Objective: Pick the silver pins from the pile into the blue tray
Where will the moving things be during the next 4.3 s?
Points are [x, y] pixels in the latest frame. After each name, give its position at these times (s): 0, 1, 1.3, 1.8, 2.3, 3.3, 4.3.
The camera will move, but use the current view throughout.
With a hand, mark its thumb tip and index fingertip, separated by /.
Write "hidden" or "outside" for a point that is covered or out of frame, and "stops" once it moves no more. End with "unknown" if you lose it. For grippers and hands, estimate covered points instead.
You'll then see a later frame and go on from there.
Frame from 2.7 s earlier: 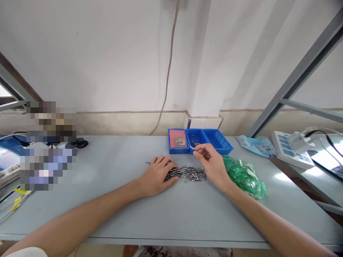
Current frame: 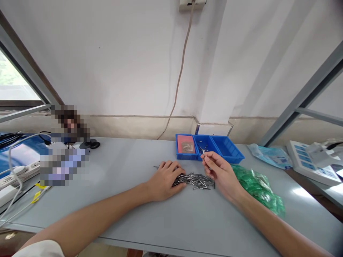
silver pin: [204, 154] [203, 154] [208, 152] [209, 152] [201, 161] [206, 154] [202, 158]

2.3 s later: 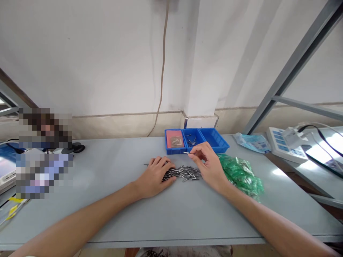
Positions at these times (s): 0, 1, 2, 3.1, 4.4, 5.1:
silver pin: [188, 153] [192, 147] [189, 151] [191, 148] [190, 152] [193, 148]

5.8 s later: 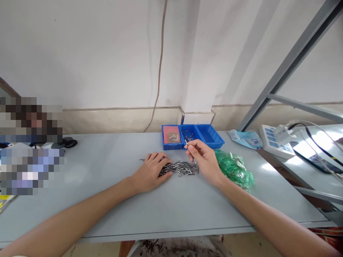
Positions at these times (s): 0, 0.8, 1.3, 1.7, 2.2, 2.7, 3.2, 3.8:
silver pin: [187, 143] [186, 143] [183, 147] [194, 141] hidden hidden hidden hidden
silver pin: hidden hidden hidden hidden hidden [181, 161] [187, 145] [185, 148]
right hand: [189, 145]/[187, 149] [188, 145]/[187, 149] [184, 149]/[186, 153] [196, 137]/[193, 145] [176, 167]/[178, 163] [179, 161]/[181, 163] [188, 147]/[186, 148] [185, 149]/[186, 149]

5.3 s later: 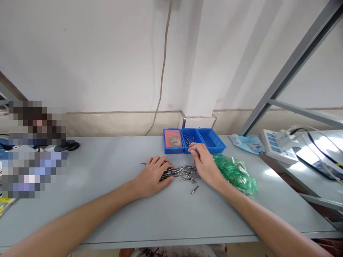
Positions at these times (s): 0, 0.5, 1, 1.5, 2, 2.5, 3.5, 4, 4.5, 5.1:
silver pin: [190, 148] [190, 149] [188, 151] [188, 150] [197, 144] [196, 144] [196, 143] stops
right hand: [193, 149]/[190, 153] [192, 150]/[188, 154] [190, 151]/[187, 156] [189, 152]/[187, 157] [200, 144]/[195, 147] [200, 145]/[195, 148] [200, 144]/[195, 148] [199, 143]/[195, 147] [198, 144]/[193, 146] [195, 146]/[191, 148]

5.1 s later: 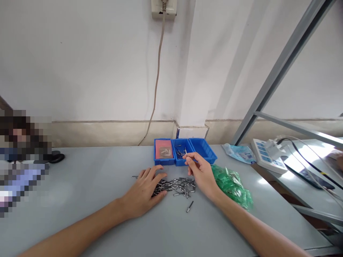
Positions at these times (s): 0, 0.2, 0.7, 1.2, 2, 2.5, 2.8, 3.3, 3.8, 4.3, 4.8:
silver pin: hidden hidden hidden hidden hidden hidden hidden hidden hidden [176, 174] [186, 160]
right hand: [187, 157]/[184, 159] [185, 159]/[182, 160] [186, 158]/[183, 163] [189, 155]/[187, 160] [186, 161]/[192, 149] [188, 160]/[190, 149] [189, 161]/[189, 148] [188, 160]/[189, 152] [172, 183]/[174, 181] [176, 174]/[176, 178] [183, 161]/[182, 163]

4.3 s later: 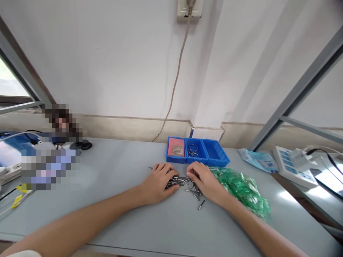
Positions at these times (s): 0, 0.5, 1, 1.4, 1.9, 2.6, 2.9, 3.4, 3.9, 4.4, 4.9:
silver pin: [189, 172] [199, 160] [194, 161] [195, 160] [196, 160] [201, 157] [202, 155] [199, 155] [196, 160] stops
right hand: [189, 172]/[189, 176] [196, 160]/[196, 162] [197, 162]/[192, 159] [197, 160]/[194, 162] [198, 159]/[197, 160] [200, 158]/[201, 159] [202, 157]/[202, 158] [199, 157]/[197, 159] [198, 161]/[197, 162] [195, 160]/[194, 161] [196, 161]/[192, 163]

